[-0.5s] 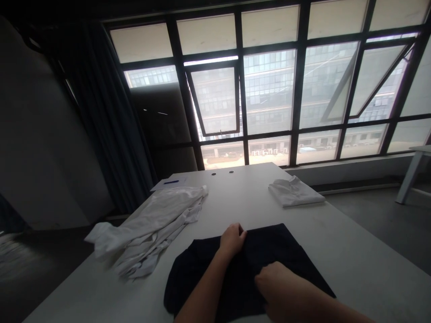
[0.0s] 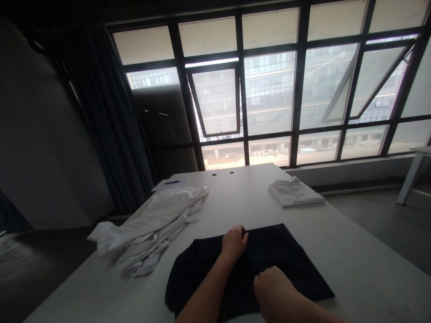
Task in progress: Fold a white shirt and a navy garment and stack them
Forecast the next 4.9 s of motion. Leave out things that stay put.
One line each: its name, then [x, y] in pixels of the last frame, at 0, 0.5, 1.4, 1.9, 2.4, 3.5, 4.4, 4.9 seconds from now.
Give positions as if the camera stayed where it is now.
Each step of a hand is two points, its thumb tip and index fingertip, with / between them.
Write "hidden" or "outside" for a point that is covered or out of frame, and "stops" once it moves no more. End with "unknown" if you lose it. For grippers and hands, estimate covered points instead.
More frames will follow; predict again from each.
left hand: [246, 233]/[245, 233] [245, 229]/[244, 230] [269, 249]/[262, 234] [271, 255]/[262, 252] [265, 252]/[265, 244] [268, 268]/[250, 236] [286, 308]/[282, 266] [275, 306]/[266, 259]
right hand: [263, 302]/[263, 302] [259, 300]/[250, 293] [267, 314]/[264, 308] [289, 251]/[292, 248] [292, 252]/[293, 248] [270, 243]/[266, 232] [284, 252]/[278, 235] [279, 293]/[267, 254]

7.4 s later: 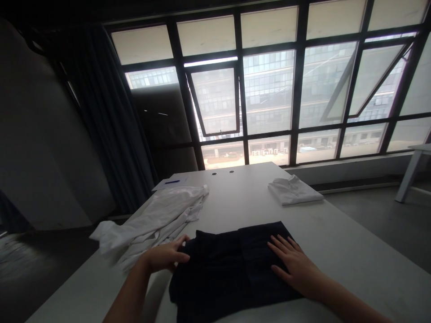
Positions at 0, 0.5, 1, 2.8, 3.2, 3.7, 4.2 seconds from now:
navy collared shirt: [241, 268] [245, 267] [269, 261] [275, 261] [278, 261] [248, 237] [247, 237]
left hand: [190, 259]/[195, 243] [199, 244]/[204, 222] [253, 213]/[246, 201] [258, 301]/[266, 292] [257, 301]/[264, 302] [225, 264]/[232, 264] [230, 265]/[234, 265]
right hand: [273, 267]/[267, 243] [282, 250]/[279, 243] [283, 241]/[283, 244] unknown

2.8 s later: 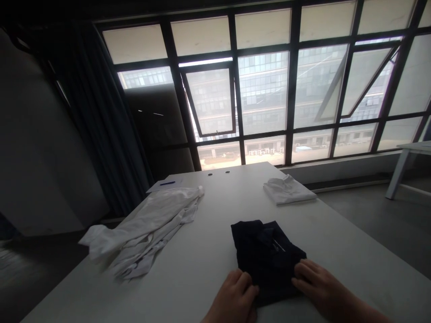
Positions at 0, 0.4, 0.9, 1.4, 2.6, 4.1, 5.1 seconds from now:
navy collared shirt: [268, 261] [271, 261] [241, 238] [241, 238] [244, 238] [254, 239] [249, 242]
left hand: [251, 302]/[258, 292] [250, 302]/[256, 303] [218, 266]/[225, 266] [223, 267]/[228, 267] [227, 274]/[236, 269] [221, 265]/[228, 252] [234, 270]/[234, 257]

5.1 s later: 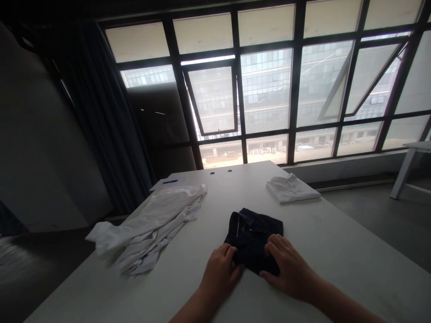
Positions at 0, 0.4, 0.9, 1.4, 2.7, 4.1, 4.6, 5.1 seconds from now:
navy collared shirt: [254, 240] [254, 240] [253, 241] [253, 241] [254, 243] [246, 253] [245, 252] [244, 250]
left hand: [239, 267]/[239, 254] [232, 254]/[237, 251] [222, 247]/[225, 252] [221, 248]/[221, 255] [215, 244]/[217, 249] [243, 268]/[252, 255] [258, 292]/[266, 264] [287, 292]/[278, 279]
right hand: [269, 267]/[268, 258] [277, 263]/[265, 258] [276, 275]/[261, 269] [274, 275]/[263, 273] [281, 282]/[276, 283] [274, 238]/[270, 233] [268, 232]/[265, 230] [266, 230]/[270, 233]

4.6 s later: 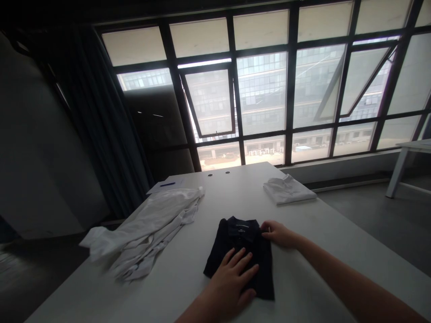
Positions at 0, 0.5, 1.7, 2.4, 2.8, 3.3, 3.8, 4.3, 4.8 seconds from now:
navy collared shirt: [241, 255] [240, 252] [235, 243] [237, 238] [237, 239] [240, 246] [244, 271] stops
left hand: [254, 295]/[261, 267] [282, 295]/[274, 282] [263, 292]/[262, 258] [254, 262]/[250, 239] [244, 249]/[245, 241] [236, 259]/[235, 236] [241, 285]/[238, 261] [247, 268]/[246, 241] [244, 256]/[250, 247]
right hand: [264, 234]/[262, 232] [262, 232]/[266, 234] [263, 233]/[265, 235] [263, 230]/[259, 219] [266, 230]/[261, 228] [258, 237]/[257, 239] [261, 241]/[249, 233] [262, 237]/[253, 233] [263, 236]/[256, 229]

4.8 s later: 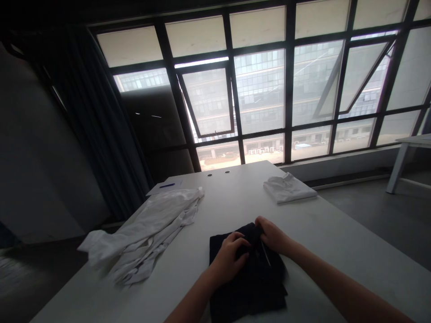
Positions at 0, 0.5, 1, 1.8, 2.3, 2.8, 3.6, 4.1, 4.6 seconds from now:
navy collared shirt: [246, 271] [247, 273] [246, 272] [246, 272] [245, 271] [243, 270] [239, 262] [241, 257] [243, 252]
left hand: [245, 257]/[251, 247] [247, 249]/[248, 245] [246, 249]/[248, 244] [252, 261]/[251, 250] [228, 237]/[230, 231] [217, 234]/[216, 236] [240, 249]/[236, 231] [239, 274]/[231, 232] [233, 272]/[230, 235]
right hand: [264, 235]/[257, 228] [262, 236]/[255, 235] [258, 256]/[259, 250] [268, 238]/[264, 232] [259, 247]/[257, 244] [271, 280]/[285, 283] [270, 260]/[280, 264] [277, 235]/[279, 236] [247, 301]/[238, 278]

